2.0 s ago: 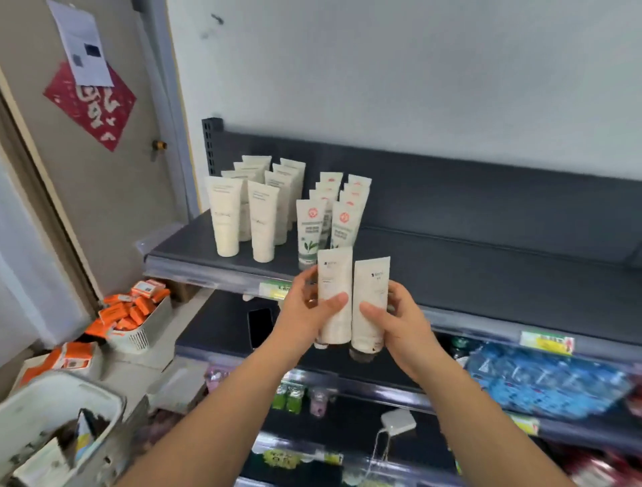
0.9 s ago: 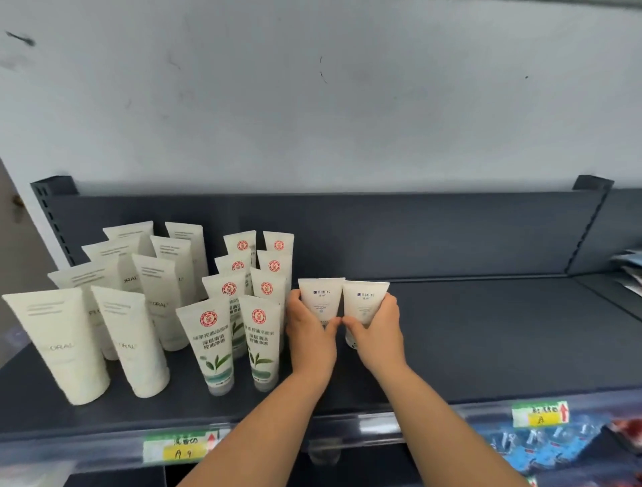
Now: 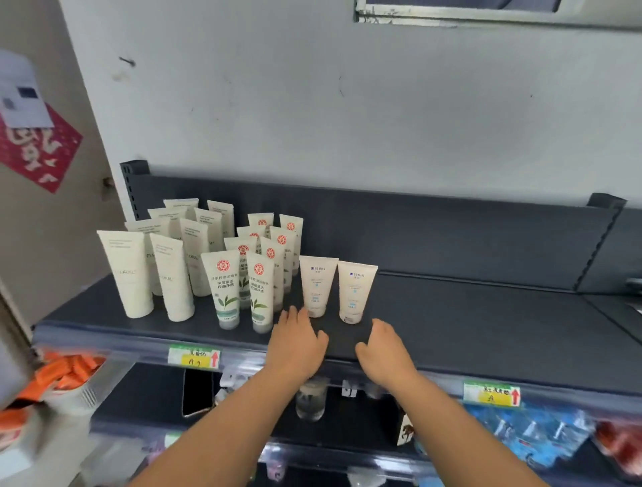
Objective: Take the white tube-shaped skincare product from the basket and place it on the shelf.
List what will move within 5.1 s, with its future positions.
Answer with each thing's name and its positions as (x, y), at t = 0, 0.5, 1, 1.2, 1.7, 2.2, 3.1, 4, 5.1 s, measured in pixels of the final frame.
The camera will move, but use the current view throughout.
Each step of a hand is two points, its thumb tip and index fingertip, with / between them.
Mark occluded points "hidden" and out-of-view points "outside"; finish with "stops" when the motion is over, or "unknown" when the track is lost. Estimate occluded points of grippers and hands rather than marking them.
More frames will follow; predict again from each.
left hand: (320, 327)/(301, 302) (186, 403)/(173, 362) outside outside outside outside outside outside outside
right hand: (361, 343)/(368, 325) (257, 383)/(254, 343) outside outside outside outside outside outside outside

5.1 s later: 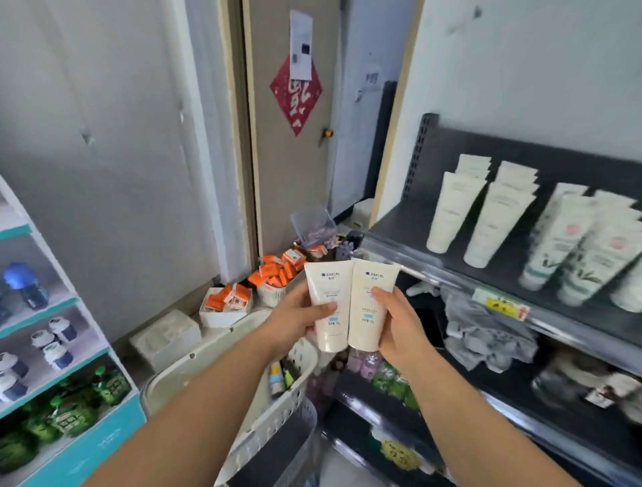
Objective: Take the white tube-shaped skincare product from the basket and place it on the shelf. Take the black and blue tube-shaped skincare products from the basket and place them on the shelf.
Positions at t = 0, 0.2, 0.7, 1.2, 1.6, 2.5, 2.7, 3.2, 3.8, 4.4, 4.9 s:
white tube with small blue logo: (331, 304) (406, 301) outside outside outside stops
white tube with small blue logo: (370, 304) (450, 305) outside outside outside stops
black and green tube with red band: hidden hidden (249, 371) (249, 371) (249, 371) (249, 371) (249, 371) (249, 371) (249, 371) (249, 371) (251, 387)
black and green tube with purple band: (290, 363) (290, 363) (290, 363) (290, 363) (290, 363) (290, 363) (290, 363) (290, 363) (290, 363) (290, 363) (282, 374)
left hand: (334, 309)/(334, 285) (412, 307)/(408, 283) outside outside outside (482, 332)/(485, 289) (395, 313)/(398, 274) (260, 311)/(259, 278) (232, 340)/(220, 317) (242, 394)/(232, 372) (240, 402)/(226, 391)
right hand: (367, 294)/(367, 283) (453, 295)/(446, 279) outside outside outside (562, 344)/(572, 311) (468, 320)/(474, 289) (317, 295)/(319, 263) (274, 331)/(269, 309) (293, 366)/(292, 359) (281, 387)/(287, 382)

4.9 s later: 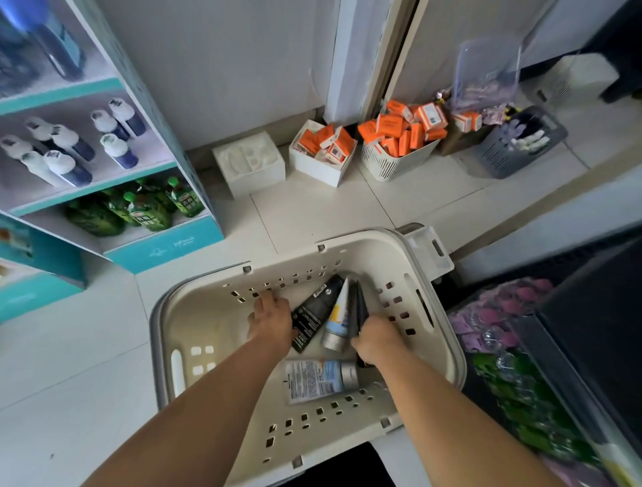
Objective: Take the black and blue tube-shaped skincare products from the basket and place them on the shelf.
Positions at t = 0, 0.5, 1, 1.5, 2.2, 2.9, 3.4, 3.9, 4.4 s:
black and green tube with red band: (314, 312) (321, 315) (307, 316) (398, 294) hidden hidden hidden hidden hidden
black and green tube with purple band: (361, 319) (364, 316) (370, 300) (475, 313) hidden hidden hidden hidden hidden
left hand: (294, 328)/(281, 302) (308, 329)/(297, 319) (301, 331)/(313, 313) (401, 253)/(421, 256) unknown
right hand: (354, 340)/(363, 333) (363, 336)/(360, 320) (365, 337)/(364, 303) (453, 361)/(456, 318) unknown

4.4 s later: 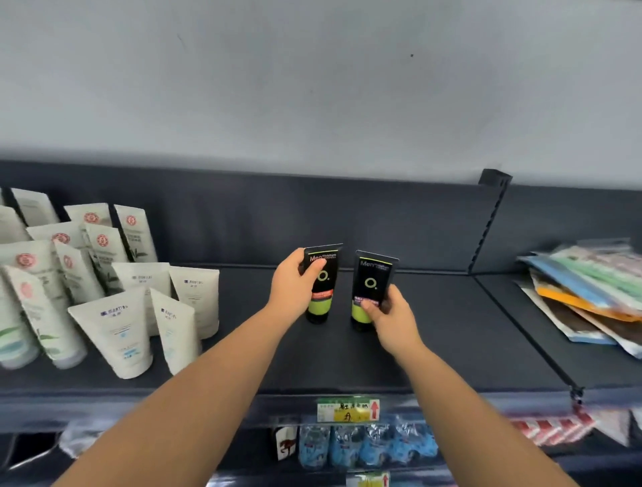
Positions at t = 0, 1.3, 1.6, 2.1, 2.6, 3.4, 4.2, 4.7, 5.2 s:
left hand: (321, 260)/(323, 256) outside/(33, 429) outside outside outside outside outside outside outside
right hand: (362, 302)/(367, 288) (115, 475)/(127, 403) outside outside outside outside outside outside outside

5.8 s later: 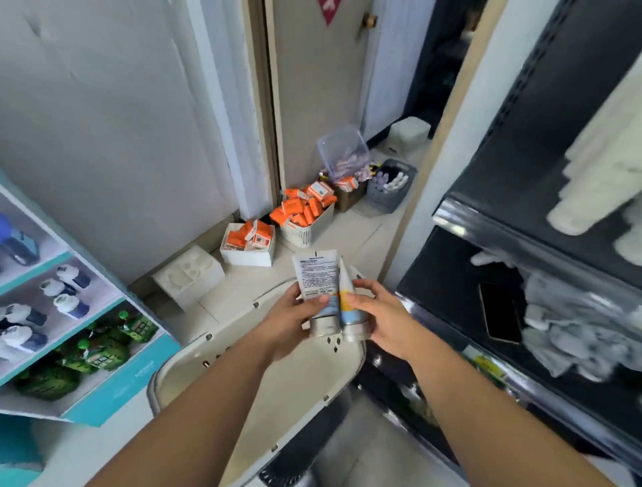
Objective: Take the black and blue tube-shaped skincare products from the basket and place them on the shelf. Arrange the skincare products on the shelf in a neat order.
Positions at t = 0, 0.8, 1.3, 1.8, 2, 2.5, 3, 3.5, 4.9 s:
Nivea tube with blue and orange band: (320, 291) outside outside hidden outside outside outside outside outside
Nivea tube with blue and orange band: (350, 300) outside hidden hidden hidden hidden hidden outside outside
left hand: (331, 302)/(329, 284) outside outside unknown
right hand: (343, 300)/(345, 287) outside unknown

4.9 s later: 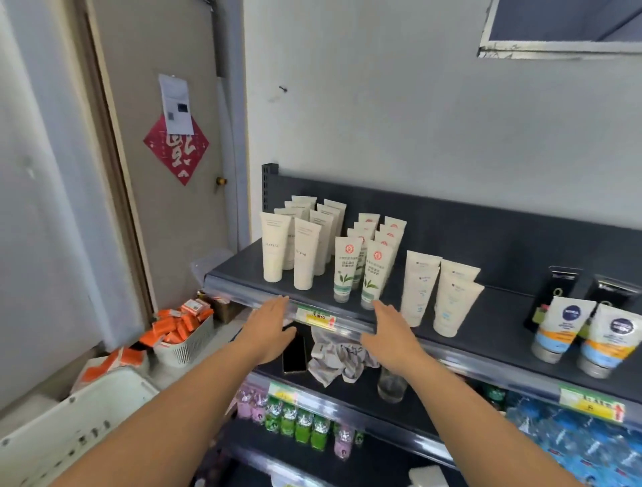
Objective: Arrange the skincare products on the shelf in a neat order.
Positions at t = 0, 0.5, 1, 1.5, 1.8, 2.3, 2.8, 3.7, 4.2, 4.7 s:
left hand: (295, 323)/(286, 291) (269, 290)/(253, 267) (267, 235)/(257, 216) (270, 225)/(271, 218) (271, 226)/(273, 219) (269, 227)/(274, 220) (267, 231)/(271, 224) (260, 231)/(268, 227) (261, 232)/(268, 228) (281, 205)/(280, 198)
right hand: (361, 331)/(374, 297) (305, 302)/(311, 271) (301, 268)/(318, 245) (306, 233)/(316, 225) (313, 235)/(308, 228) (315, 236)/(313, 231) (313, 241)/(311, 238) (312, 243)/(310, 241) (312, 241)/(309, 236) (321, 200)/(324, 196)

